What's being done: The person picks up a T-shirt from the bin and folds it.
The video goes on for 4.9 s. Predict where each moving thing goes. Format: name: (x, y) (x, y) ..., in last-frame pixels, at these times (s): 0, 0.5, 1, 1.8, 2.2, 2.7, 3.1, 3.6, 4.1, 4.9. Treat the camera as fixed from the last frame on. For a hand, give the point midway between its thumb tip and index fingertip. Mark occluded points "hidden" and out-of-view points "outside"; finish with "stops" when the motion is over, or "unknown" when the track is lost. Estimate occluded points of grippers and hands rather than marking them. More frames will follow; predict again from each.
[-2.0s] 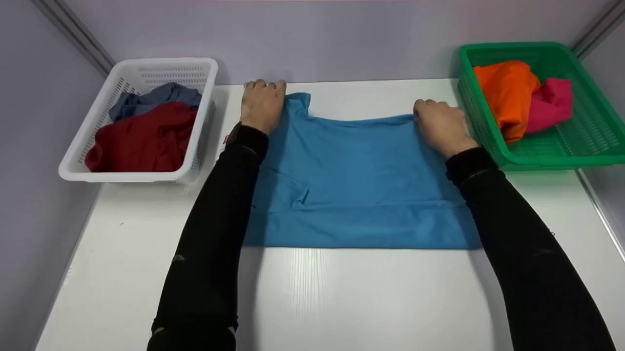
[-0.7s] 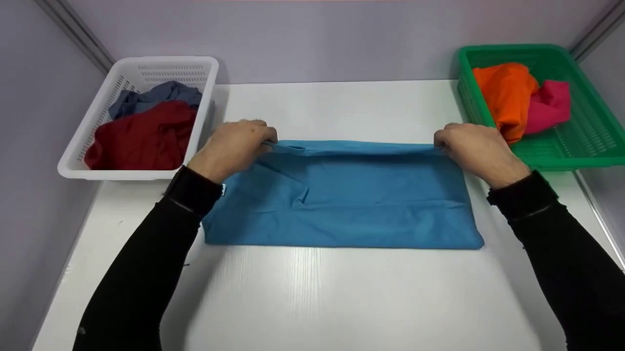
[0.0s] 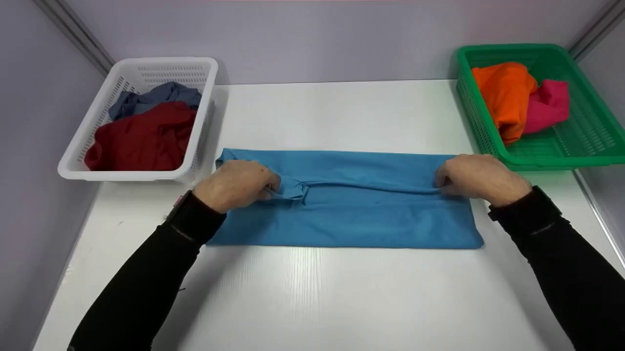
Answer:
blue T-shirt: (347, 198) (347, 197) (346, 193) (347, 188) (347, 186) (349, 182) stops
left hand: (271, 197) (303, 180) (312, 185) (312, 169) (320, 173) (328, 164) (333, 165) (337, 169) stops
right hand: (440, 190) (389, 184) (382, 192) (375, 187) (365, 192) (363, 194) (360, 200) (350, 206) (357, 201) (351, 197)

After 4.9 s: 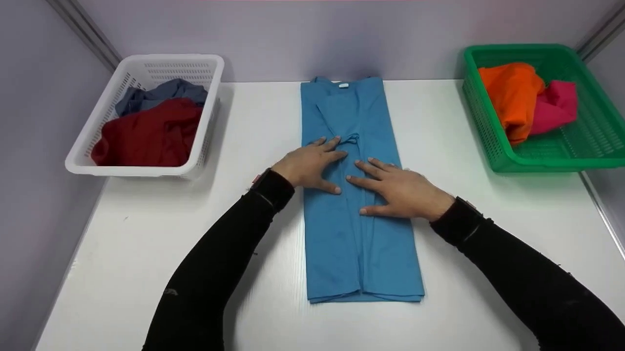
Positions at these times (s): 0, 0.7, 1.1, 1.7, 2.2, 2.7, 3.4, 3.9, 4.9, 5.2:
blue T-shirt: (355, 177) (355, 171) (355, 171) (355, 171) (356, 173) (354, 152) (353, 153) (352, 147) (351, 136) (352, 136)
left hand: (342, 171) (337, 169) (316, 210) (324, 243) (333, 246) (326, 190) (335, 189) (330, 167) (306, 124) (316, 129)
right hand: (355, 196) (364, 189) (402, 214) (400, 239) (400, 236) (404, 190) (394, 179) (402, 158) (393, 126) (385, 130)

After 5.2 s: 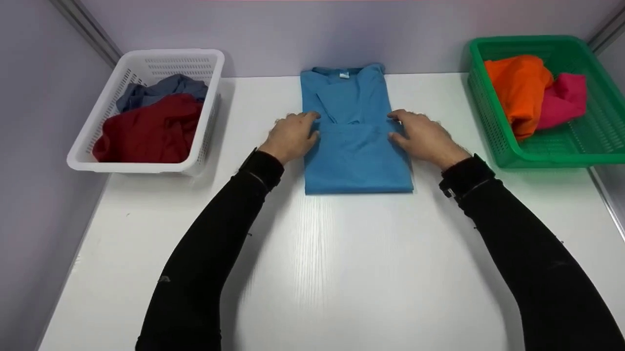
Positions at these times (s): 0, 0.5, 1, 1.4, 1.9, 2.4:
blue T-shirt: (353, 132) (352, 129) (350, 129) (350, 129) (348, 126) (350, 113)
left hand: (317, 125) (311, 121) (333, 146) (332, 179) (328, 170) (322, 135)
right hand: (388, 125) (386, 118) (371, 138) (370, 176) (376, 165) (390, 132)

